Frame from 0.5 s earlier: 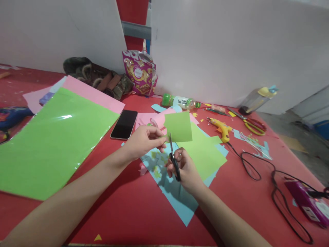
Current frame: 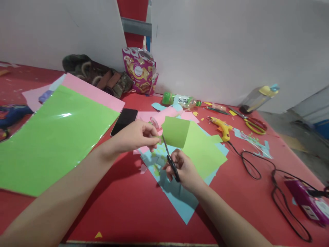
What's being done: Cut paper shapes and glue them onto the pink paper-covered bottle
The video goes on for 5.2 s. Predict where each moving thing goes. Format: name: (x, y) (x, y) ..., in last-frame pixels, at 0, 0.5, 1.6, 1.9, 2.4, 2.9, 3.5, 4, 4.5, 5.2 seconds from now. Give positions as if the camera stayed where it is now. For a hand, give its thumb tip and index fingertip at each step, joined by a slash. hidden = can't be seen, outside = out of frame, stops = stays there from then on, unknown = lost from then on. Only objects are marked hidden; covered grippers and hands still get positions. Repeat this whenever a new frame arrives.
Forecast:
black-handled scissors: (169, 158) (167, 160) (176, 155) (184, 149) (192, 146) (193, 146) (188, 147) (192, 147) (189, 146) (174, 157)
green paper square: (175, 131) (160, 134) (156, 142) stops
small green paper cutout: hidden (153, 145) (165, 166) (169, 157) (177, 150) (177, 151) (175, 153) (177, 152) (175, 151) (167, 136)
left hand: (160, 142)/(157, 146) (152, 145)/(147, 151) (158, 166)/(161, 169) (162, 159)/(163, 162) (178, 151)/(174, 159) (178, 151)/(175, 159) (175, 155)/(170, 163) (178, 153)/(174, 161) (176, 148)/(170, 159) (167, 136)/(162, 147)
right hand: (163, 167)/(174, 162) (162, 168)/(173, 163) (164, 167)/(178, 154) (172, 155)/(186, 149) (180, 150)/(194, 147) (180, 149)/(194, 148) (176, 152)/(190, 148) (180, 150)/(194, 148) (177, 150)/(190, 148) (175, 161)/(175, 159)

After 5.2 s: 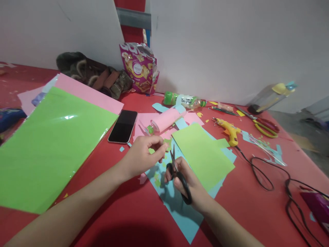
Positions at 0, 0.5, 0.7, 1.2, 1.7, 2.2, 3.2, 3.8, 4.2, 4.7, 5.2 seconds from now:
black-handled scissors: (175, 172) (177, 172) (177, 172) (177, 170) (176, 171) (177, 173) (176, 176) (174, 177) (173, 177) stops
small green paper cutout: (168, 145) (170, 147) (171, 148) (170, 147) (170, 147) (171, 149) (170, 153) (167, 153) (166, 154) (166, 153) (164, 154)
left hand: (167, 145)/(162, 158) (169, 148)/(164, 162) (171, 148)/(165, 163) (170, 148)/(165, 163) (170, 148)/(166, 163) (169, 151)/(163, 164) (168, 154)/(160, 165) (164, 156)/(154, 164) (163, 156)/(154, 165) (164, 157)/(155, 167) (163, 157)/(151, 168)
right hand: (176, 179)/(177, 173) (178, 180)/(179, 173) (178, 179)/(179, 173) (176, 179)/(179, 173) (176, 181)/(179, 173) (178, 183)/(179, 175) (179, 186)/(178, 178) (177, 186)/(176, 179) (176, 187)/(176, 179) (174, 189)/(175, 179) (171, 188)/(174, 178)

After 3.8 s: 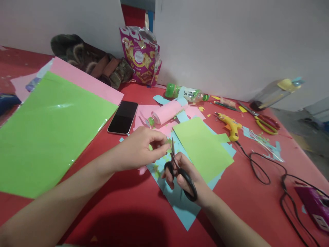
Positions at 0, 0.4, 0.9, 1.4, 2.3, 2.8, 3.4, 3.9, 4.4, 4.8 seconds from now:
black-handled scissors: (176, 167) (175, 168) (174, 168) (173, 169) (184, 157) (187, 154) (189, 153) (173, 163) (174, 162) (176, 162)
small green paper cutout: (170, 144) (169, 145) (168, 145) (166, 145) (172, 164) (172, 162) (174, 159) (164, 128) (168, 139) (171, 140)
left hand: (166, 147)/(156, 155) (165, 147)/(156, 155) (166, 148)/(156, 157) (165, 148)/(153, 158) (164, 169)/(156, 171) (166, 167)/(162, 172) (174, 159)/(165, 166) (164, 130)/(156, 139) (170, 138)/(163, 145) (172, 142)/(163, 150)
right hand: (180, 176)/(177, 170) (178, 178)/(177, 170) (176, 179)/(176, 170) (173, 179)/(176, 169) (170, 169)/(185, 159) (172, 163)/(189, 156) (174, 160)/(189, 154) (173, 171)/(175, 166) (174, 169)/(176, 165) (178, 170)/(177, 165)

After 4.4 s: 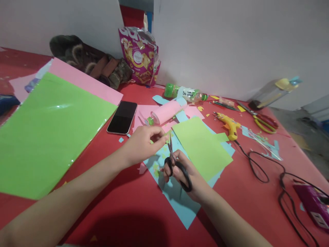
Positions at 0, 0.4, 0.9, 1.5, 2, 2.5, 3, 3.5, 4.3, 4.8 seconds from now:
black-handled scissors: (173, 161) (174, 161) (175, 161) (174, 161) (174, 162) (175, 162) (174, 163) (174, 164) (174, 161) (191, 152)
small green paper cutout: (167, 138) (170, 140) (171, 139) (171, 139) (171, 140) (171, 142) (170, 142) (169, 142) (167, 134) (175, 157)
left hand: (169, 137)/(162, 145) (170, 141)/(162, 149) (170, 142)/(163, 149) (171, 141)/(163, 150) (171, 143)/(161, 150) (172, 144)/(160, 152) (171, 144)/(160, 153) (170, 144)/(159, 152) (168, 136)/(160, 145) (174, 158)/(164, 165)
right hand: (173, 168)/(175, 164) (177, 168)/(176, 164) (177, 169)/(177, 164) (176, 167)/(177, 164) (176, 170)/(177, 165) (179, 170)/(177, 166) (178, 172)/(177, 167) (177, 172)/(176, 167) (174, 168)/(177, 163) (175, 159)/(190, 154)

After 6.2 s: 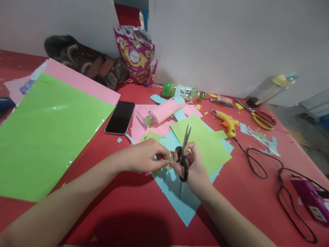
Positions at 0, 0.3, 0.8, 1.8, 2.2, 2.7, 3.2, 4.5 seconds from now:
black-handled scissors: (183, 153) (180, 154) (171, 162) (172, 163) (172, 163) (171, 163) (171, 162) (174, 159)
small green paper cutout: (171, 160) (167, 144) (161, 129) (165, 142) (165, 143) (163, 144) (164, 141) (169, 141)
left hand: (168, 162)/(160, 171) (166, 146)/(159, 153) (160, 131)/(154, 141) (166, 144)/(157, 155) (166, 146)/(157, 156) (165, 146)/(153, 158) (166, 144)/(155, 156) (171, 142)/(162, 155)
right hand: (168, 163)/(185, 154) (173, 160)/(182, 155) (174, 169)/(175, 163) (177, 174)/(176, 165) (178, 175)/(176, 166) (175, 171)/(175, 166) (174, 170)/(173, 165) (184, 166)/(177, 165)

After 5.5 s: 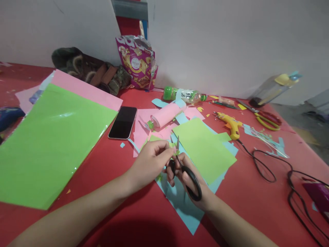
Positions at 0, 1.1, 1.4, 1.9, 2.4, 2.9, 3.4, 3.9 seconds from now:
black-handled scissors: (178, 163) (178, 164) (178, 163) (178, 164) (178, 163) (177, 162) (178, 159) (191, 153)
small green paper cutout: (175, 148) (175, 149) (176, 149) (176, 150) (176, 150) (176, 149) (176, 149) (177, 162)
left hand: (177, 147)/(168, 161) (177, 147)/(171, 162) (177, 146)/(171, 162) (177, 148)/(172, 163) (178, 147)/(171, 162) (176, 146)/(170, 161) (176, 146)/(170, 159) (178, 164)/(168, 173)
right hand: (184, 174)/(179, 169) (181, 172)/(179, 169) (180, 172)/(180, 169) (182, 173)/(180, 169) (180, 172)/(180, 169) (178, 171)/(180, 169) (178, 165)/(182, 163) (180, 163)/(194, 153)

